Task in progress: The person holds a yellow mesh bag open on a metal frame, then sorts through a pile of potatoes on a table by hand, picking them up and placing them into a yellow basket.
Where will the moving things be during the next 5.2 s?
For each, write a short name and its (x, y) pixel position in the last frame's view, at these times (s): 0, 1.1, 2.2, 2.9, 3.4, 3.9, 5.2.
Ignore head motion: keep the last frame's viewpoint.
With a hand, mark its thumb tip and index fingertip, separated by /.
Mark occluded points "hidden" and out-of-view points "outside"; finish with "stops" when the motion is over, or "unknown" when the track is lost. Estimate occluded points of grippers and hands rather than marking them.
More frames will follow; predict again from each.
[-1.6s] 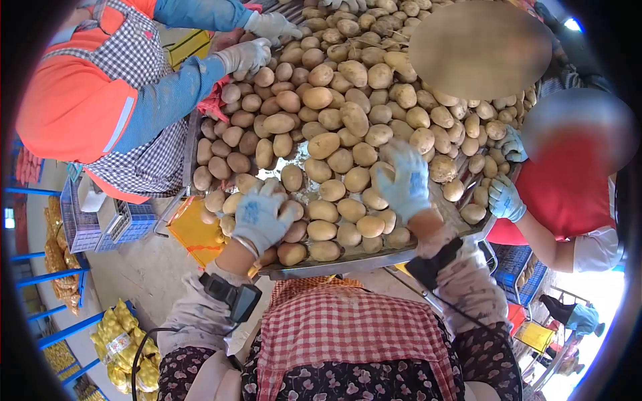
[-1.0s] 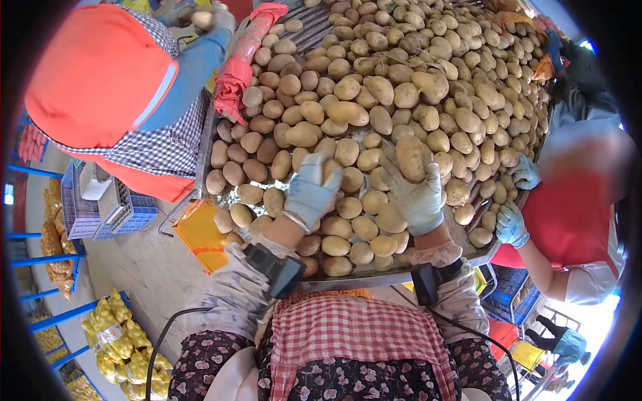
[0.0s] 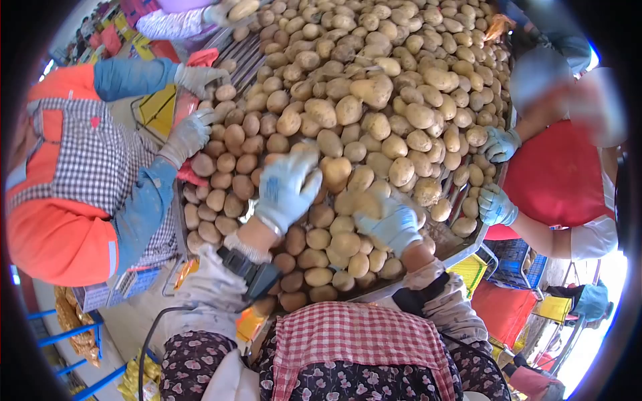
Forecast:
oblong tan potato: (363, 204) (396, 209) (452, 256) hidden hidden hidden hidden
large yellowish potato: hidden hidden (384, 231) (427, 265) (421, 247) (343, 223) (360, 235)
round brown potato: hidden hidden hidden (486, 248) (471, 234) (476, 280) (468, 264)
left hand: (322, 180)/(319, 159) (349, 228)/(356, 208) (386, 243)/(395, 224) (441, 278)/(453, 245) (435, 265)/(430, 220) (354, 237)/(354, 208) (384, 264)/(386, 231)
right hand: (363, 210)/(377, 184) (439, 220)/(419, 200) (487, 275)/(474, 241) (436, 263)/(434, 257) (466, 232)/(464, 236) (487, 267)/(475, 262) (449, 244)/(439, 234)

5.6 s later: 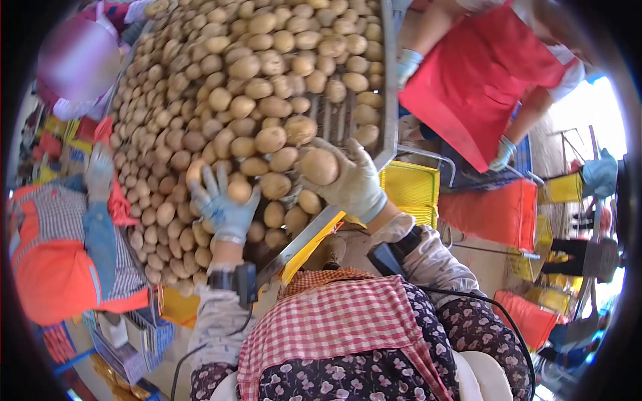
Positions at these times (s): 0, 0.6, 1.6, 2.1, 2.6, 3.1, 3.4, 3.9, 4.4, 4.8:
round brown potato: (319, 166) (362, 166) hidden hidden hidden hidden hidden hidden hidden hidden
left hand: (256, 196)/(222, 168) (211, 237)/(178, 227) (262, 215)/(241, 187) (164, 207)/(150, 210) (154, 282)/(151, 277) (182, 326)/(171, 323) (203, 285)/(190, 272) (177, 255)/(169, 245) (166, 216)/(151, 204) (158, 183)/(143, 169)
right hand: (314, 165)/(311, 143) (364, 157)/(353, 151) (257, 166)/(258, 143) (247, 220)/(232, 189) (251, 216)/(236, 183) (181, 209)/(169, 199) (224, 189)/(227, 180) (188, 172)/(194, 164) (197, 178)/(202, 167) (190, 152)/(190, 163)

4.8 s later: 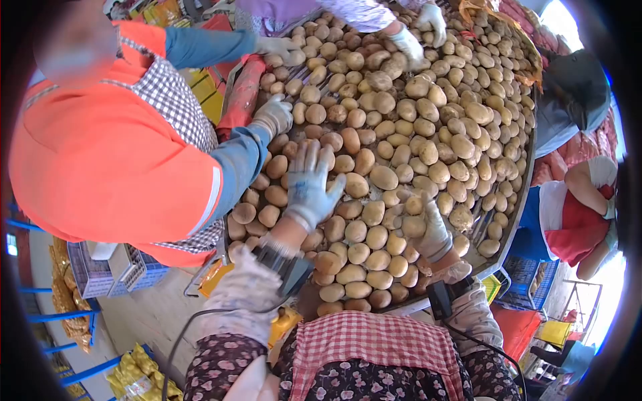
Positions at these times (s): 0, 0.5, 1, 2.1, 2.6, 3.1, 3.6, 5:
handful of small potatoes: (413, 216) (413, 220) (421, 221) (433, 233) (433, 229) (411, 246) (445, 251) (434, 259)
left hand: (343, 184)/(334, 158) (322, 143)/(309, 125) (362, 187)/(355, 165) (349, 107)/(343, 99) (346, 116)/(347, 105) (402, 231)/(412, 208) (395, 198)/(395, 178) (342, 207)/(342, 186)
right hand: (420, 196)/(399, 197) (400, 218)/(412, 216) (409, 219)/(415, 196) (425, 234)/(433, 215) (424, 230)/(432, 215) (420, 215)/(397, 217) (452, 241)/(450, 231) (449, 246)/(431, 236)

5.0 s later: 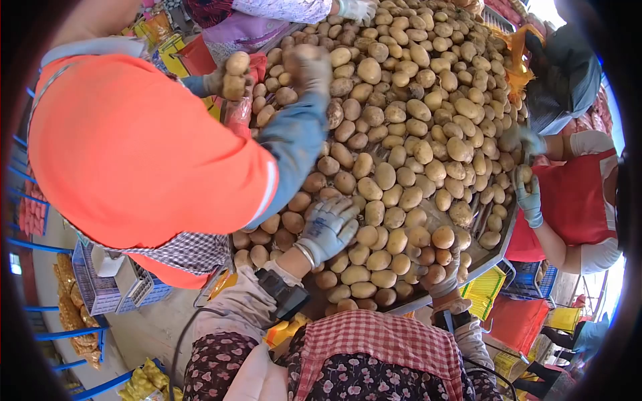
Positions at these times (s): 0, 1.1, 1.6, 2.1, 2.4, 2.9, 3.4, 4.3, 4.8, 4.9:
handful of small potatoes: (435, 255) (427, 259) (429, 262) (419, 251) (454, 263) (512, 324) (539, 339) hidden hidden hidden
round pinkish potato: hidden hidden (346, 175) (408, 226) (404, 229) (480, 287) (487, 292) (479, 296) hidden hidden
left hand: (343, 211)/(341, 191) (331, 194)/(332, 175) (352, 182)/(346, 173) (406, 217)/(421, 209) (402, 227)/(411, 221) (488, 275)/(486, 278) (496, 283)/(490, 284) (486, 287)/(483, 284) (382, 285)/(370, 261) (364, 281)/(349, 254)
right hand: (449, 241)/(431, 232) (447, 240)/(421, 240) (449, 243)/(425, 238) (440, 236)/(415, 229) (470, 269)/(464, 256) (528, 324)/(524, 310) (537, 353)/(542, 339) (551, 300)/(547, 296) (500, 298)/(497, 297) (477, 293)/(487, 277)

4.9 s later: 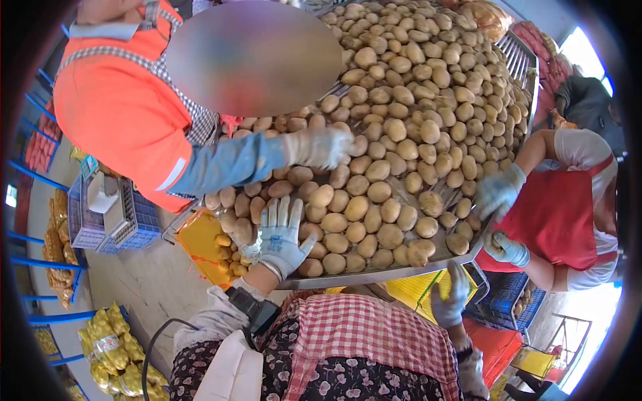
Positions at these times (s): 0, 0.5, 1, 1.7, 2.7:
small brown potato: hidden hidden hidden (223, 167) (247, 202)
left hand: (312, 235)/(300, 202) (283, 218)/(268, 183) (269, 218)/(263, 194) (231, 174)/(239, 166) (261, 204)/(256, 198)
right hand: (434, 285)/(448, 268) (370, 208)/(383, 174) (296, 248)/(289, 213) (346, 224)/(349, 196) (352, 248)/(345, 243)

